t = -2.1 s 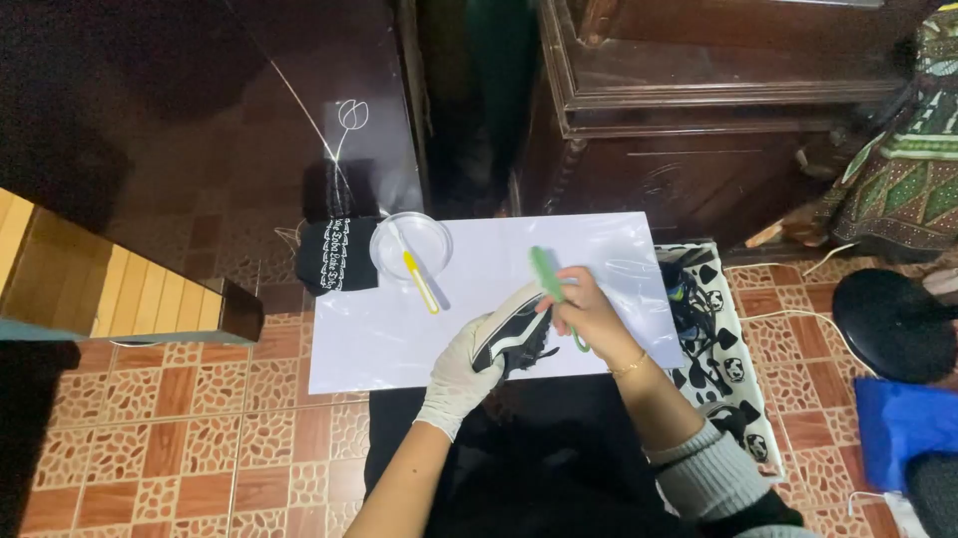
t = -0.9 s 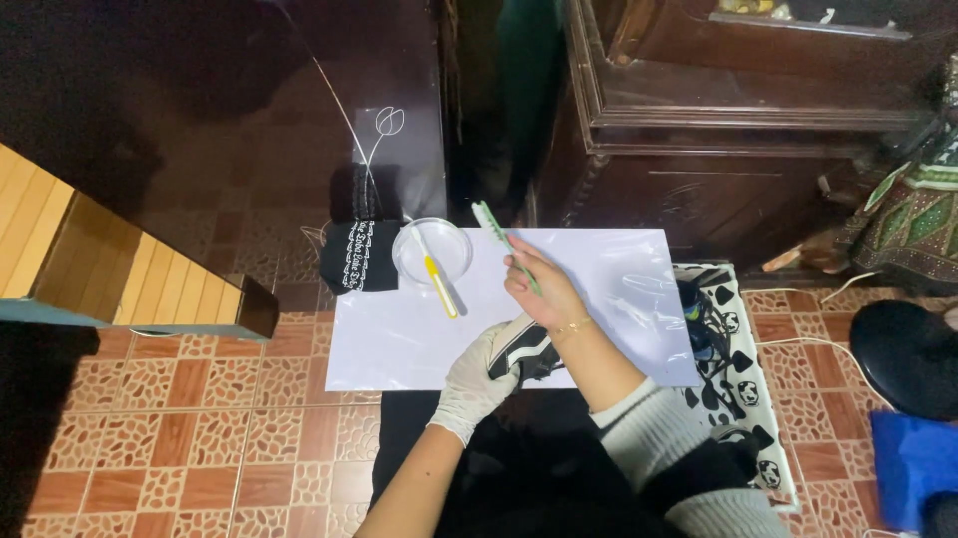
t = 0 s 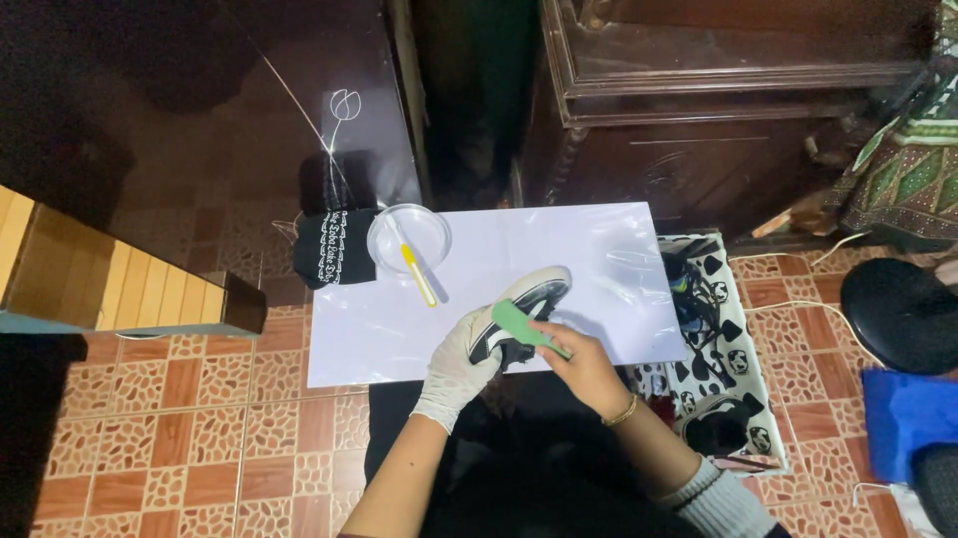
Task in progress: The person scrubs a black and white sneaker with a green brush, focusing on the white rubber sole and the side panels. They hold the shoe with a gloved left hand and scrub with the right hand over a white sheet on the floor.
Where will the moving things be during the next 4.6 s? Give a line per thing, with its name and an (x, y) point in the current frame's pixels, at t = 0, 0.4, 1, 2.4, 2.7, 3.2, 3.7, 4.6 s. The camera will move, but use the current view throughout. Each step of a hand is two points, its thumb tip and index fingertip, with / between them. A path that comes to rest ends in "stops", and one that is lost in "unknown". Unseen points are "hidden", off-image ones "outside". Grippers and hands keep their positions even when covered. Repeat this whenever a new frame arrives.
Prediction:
green scrub brush: (525, 329) (525, 330) (562, 301) (551, 308) (579, 286) (581, 288) (557, 306) (570, 313)
right hand: (537, 347)/(528, 320) (535, 347)/(527, 321) (569, 324)/(566, 297) (560, 330)/(556, 298) (587, 305)/(585, 280) (589, 307)/(589, 281) (564, 325)/(564, 295) (574, 333)/(578, 304)

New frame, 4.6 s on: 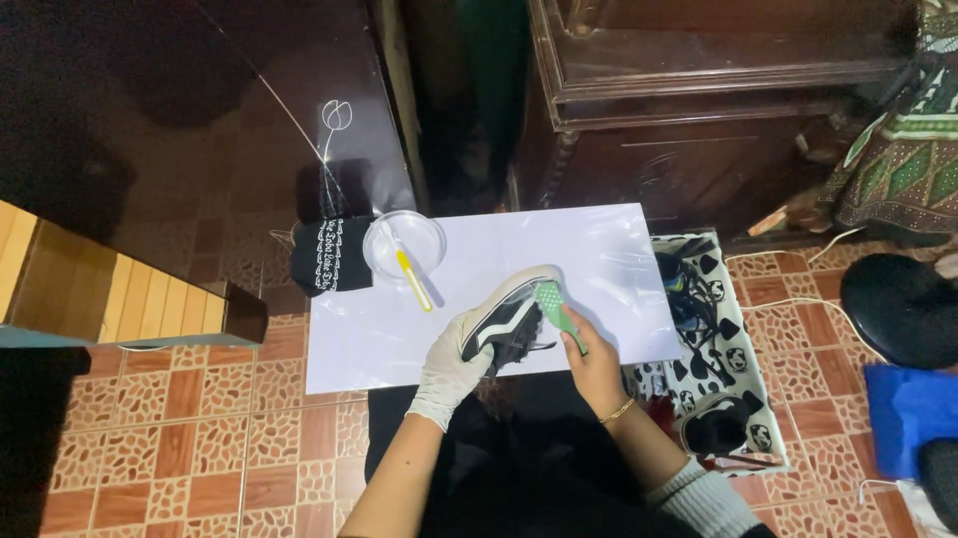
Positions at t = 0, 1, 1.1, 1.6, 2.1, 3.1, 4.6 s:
green scrub brush: (558, 314) (565, 316) (568, 317) (574, 314) (575, 309) (553, 304) (511, 331)
right hand: (563, 333)/(566, 304) (576, 334)/(570, 311) (579, 336)/(573, 315) (583, 331)/(580, 317) (581, 327)/(581, 314) (564, 319)/(555, 300) (521, 347)/(515, 329)

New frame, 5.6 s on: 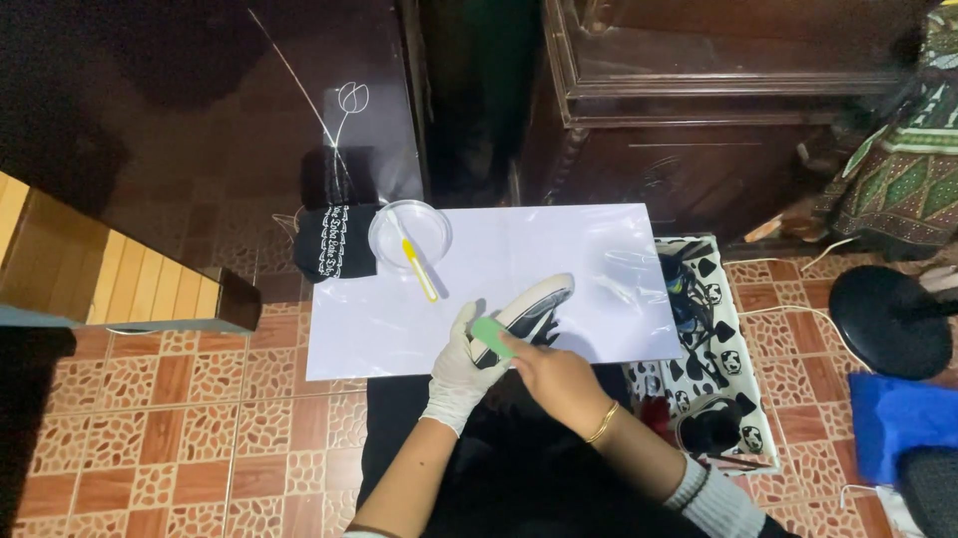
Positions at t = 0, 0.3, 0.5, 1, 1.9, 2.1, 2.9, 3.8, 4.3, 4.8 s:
black and white sneaker: (522, 315) (521, 315) (524, 314) (521, 315) (528, 311) (522, 315) (515, 311) (516, 311) (512, 296) (512, 303)
green scrub brush: (498, 341) (534, 310) (513, 329) (530, 315) (504, 338) (546, 300) (550, 304) (550, 299) (586, 303) (554, 300)
left hand: (517, 360)/(471, 301) (510, 357)/(469, 301) (509, 362)/(467, 303) (508, 362)/(466, 304) (511, 366)/(464, 299) (508, 359)/(466, 298) (503, 336)/(473, 297) (503, 333)/(473, 289) (513, 340)/(484, 297) (483, 321)/(476, 304)
right hand: (510, 361)/(508, 345) (545, 330)/(542, 309) (524, 349)/(521, 329) (539, 332)/(537, 313) (516, 360)/(515, 342) (558, 319)/(554, 296) (562, 321)/(554, 296) (559, 319)/(551, 287) (592, 323)/(592, 297) (562, 322)/(561, 289)

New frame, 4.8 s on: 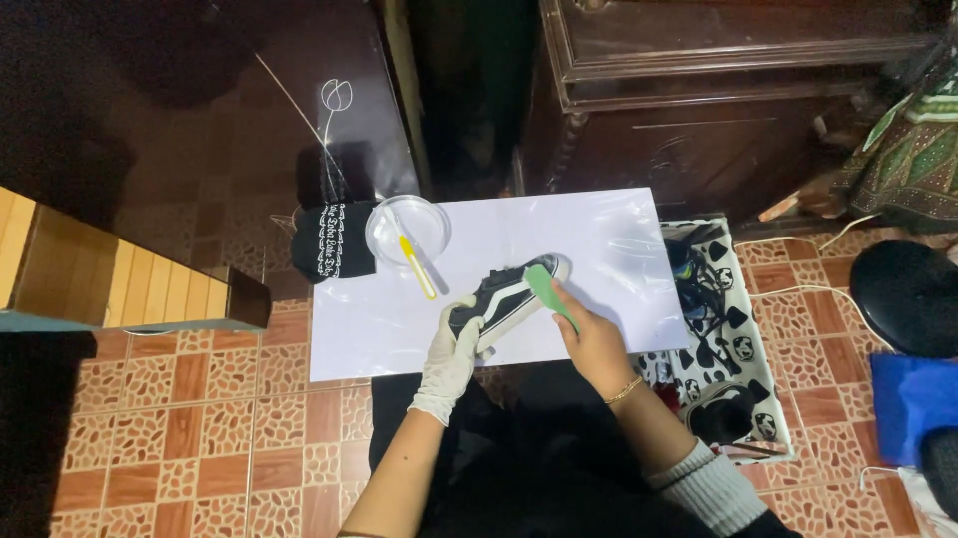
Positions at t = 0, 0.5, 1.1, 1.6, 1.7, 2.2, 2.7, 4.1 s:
black and white sneaker: (507, 300) (516, 301) (520, 302) stops
green scrub brush: (549, 296) (567, 290) (586, 283) (583, 288) (591, 279) (569, 277) (563, 279) (557, 281)
left hand: (479, 318)/(472, 301) (484, 321)/(480, 305) (492, 331)/(480, 310) (511, 345)/(497, 317) stops
right hand: (559, 317)/(557, 284) (577, 312)/(576, 282) (589, 299)/(592, 269) (590, 310)/(589, 282) (593, 294)/(598, 269) (573, 298)/(575, 269) (574, 297)/(571, 270) (563, 291)/(558, 270)

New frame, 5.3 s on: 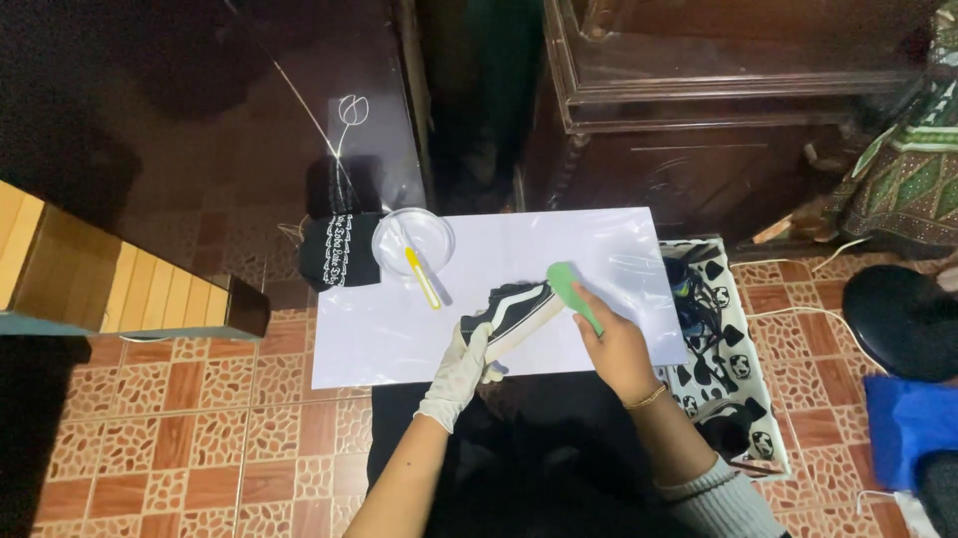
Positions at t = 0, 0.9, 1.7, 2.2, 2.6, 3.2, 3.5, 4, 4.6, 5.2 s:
green scrub brush: (573, 296) (438, 241) (501, 234) (539, 323) (533, 330) (567, 306) (536, 328) (559, 314) (560, 309) (545, 331)
right hand: (578, 318)/(578, 284) (455, 248)/(451, 244) (513, 258)/(501, 232) (545, 335)/(560, 332) (542, 343)/(554, 340) (573, 320)/(590, 322) (545, 343)/(559, 335) (565, 328)/(582, 328) (566, 327)/(582, 328) (553, 342)/(568, 338)

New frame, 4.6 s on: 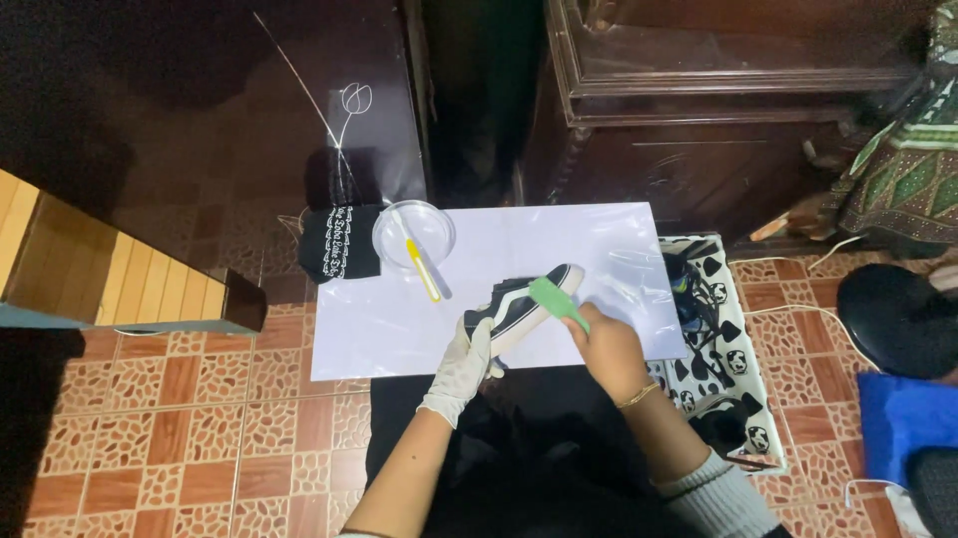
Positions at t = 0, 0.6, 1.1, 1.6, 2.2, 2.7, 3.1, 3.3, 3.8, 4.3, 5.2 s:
green scrub brush: (560, 303) (544, 326) (533, 328) (543, 309) (560, 296) (570, 302) (580, 302) (543, 327) (576, 310) (553, 296) (550, 304)
right hand: (565, 322)/(581, 322) (553, 336)/(567, 332) (542, 339)/(556, 340) (549, 324)/(566, 324) (568, 312)/(584, 315) (575, 317)/(591, 321) (586, 314)/(599, 318) (553, 341)/(565, 341) (582, 316)/(582, 321) (542, 300)/(567, 287) (536, 305)/(563, 300)

